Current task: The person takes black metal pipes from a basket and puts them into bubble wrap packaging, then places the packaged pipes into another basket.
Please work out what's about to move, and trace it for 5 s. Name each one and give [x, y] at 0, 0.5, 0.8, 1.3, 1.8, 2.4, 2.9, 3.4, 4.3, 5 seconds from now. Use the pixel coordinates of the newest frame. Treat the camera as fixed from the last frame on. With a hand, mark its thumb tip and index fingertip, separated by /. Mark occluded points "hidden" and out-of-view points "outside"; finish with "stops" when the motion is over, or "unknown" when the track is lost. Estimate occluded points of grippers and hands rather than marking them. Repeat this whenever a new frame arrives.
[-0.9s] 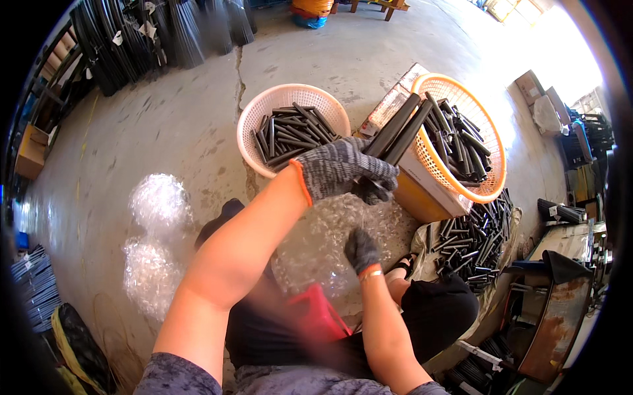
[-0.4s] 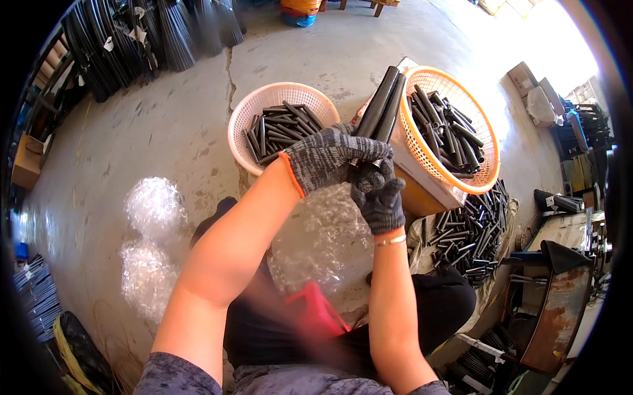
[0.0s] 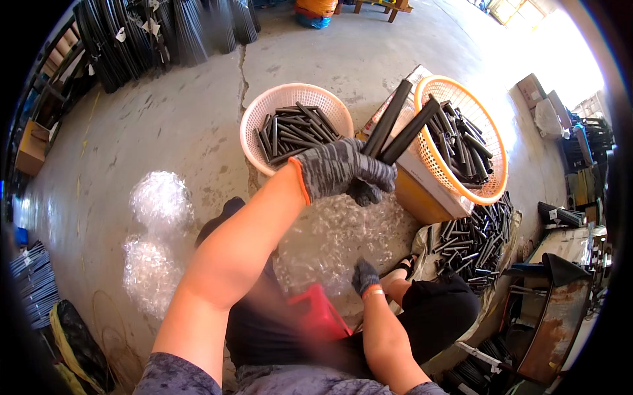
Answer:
bunch of black metal pipes: [392, 133] [369, 107] [315, 107] [361, 95] [328, 83] [351, 105] [343, 101] [337, 100] [319, 101] [287, 154]
left hand: [390, 175]/[391, 176] [368, 149]/[364, 143] [368, 141]/[364, 137] [377, 128]/[378, 122] [351, 100]/[349, 101] [377, 126]/[372, 125] [369, 123]/[365, 121] [361, 115]/[363, 115] [341, 110]/[340, 108] [308, 158]/[303, 164]
right hand: [362, 254]/[358, 262] [376, 244]/[370, 249] [380, 255]/[377, 255] [375, 175]/[363, 173] [352, 277]/[355, 268] [354, 201]/[347, 211] [357, 231]/[362, 221] [346, 266]/[347, 263] [359, 253]/[357, 235] [392, 247]/[395, 229]

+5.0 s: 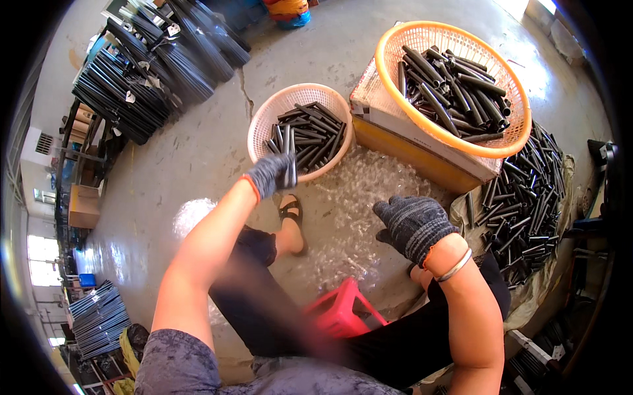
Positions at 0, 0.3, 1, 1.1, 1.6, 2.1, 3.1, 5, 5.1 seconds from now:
bunch of black metal pipes: [288, 158] [281, 142] stops
pile of clear plastic scraps: [358, 202] [358, 202] [358, 202] [376, 198] [389, 180] [376, 190] [383, 198] stops
cardboard box: [415, 138] [415, 138] [415, 138] [415, 138] [415, 138] [415, 138] [415, 138] [401, 145] [427, 152]
left hand: [296, 158]/[297, 164] [312, 159]/[314, 163] [354, 262]/[339, 266] [364, 256]/[350, 260] [401, 191]/[378, 175] [358, 222]/[353, 216] [373, 280]/[365, 251] [364, 105]/[351, 98] [384, 108]/[367, 100]
right hand: [385, 234]/[388, 213] [393, 234]/[395, 215] [404, 237]/[404, 217] [403, 237]/[402, 219] [384, 249]/[381, 242] [371, 250]/[369, 240] [403, 214]/[406, 187] [495, 170]/[497, 168] [509, 169]/[508, 165]

